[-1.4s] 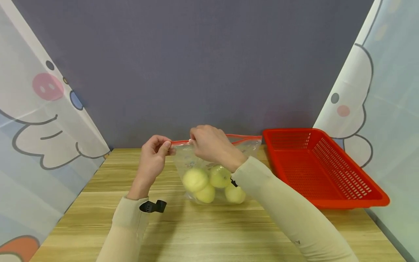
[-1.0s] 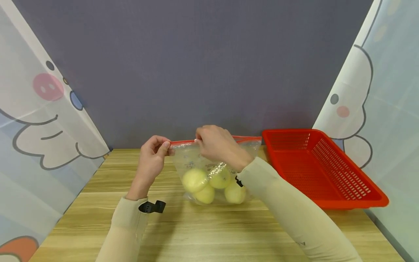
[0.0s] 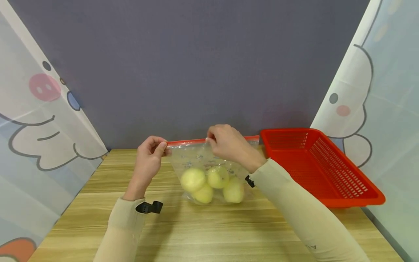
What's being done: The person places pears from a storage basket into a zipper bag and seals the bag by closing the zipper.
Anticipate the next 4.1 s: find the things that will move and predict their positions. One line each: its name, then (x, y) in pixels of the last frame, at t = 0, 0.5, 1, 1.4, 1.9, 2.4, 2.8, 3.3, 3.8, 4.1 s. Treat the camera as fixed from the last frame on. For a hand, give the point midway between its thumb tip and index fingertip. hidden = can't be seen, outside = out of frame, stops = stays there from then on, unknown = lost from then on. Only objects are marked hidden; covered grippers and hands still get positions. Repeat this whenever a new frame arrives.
clear zipper bag of pears: (212, 171) (212, 171) (211, 171) (211, 171) (211, 171) (211, 171) (211, 172) (212, 172) (212, 169) (214, 162)
left hand: (163, 144) (163, 144) (163, 144) (162, 144) (163, 144) (162, 144) (162, 144) (162, 144) (164, 140) (169, 129)
right hand: (207, 143) (215, 142) (223, 142) (228, 142) (234, 142) (239, 142) (246, 142) (254, 142) (249, 138) (249, 129)

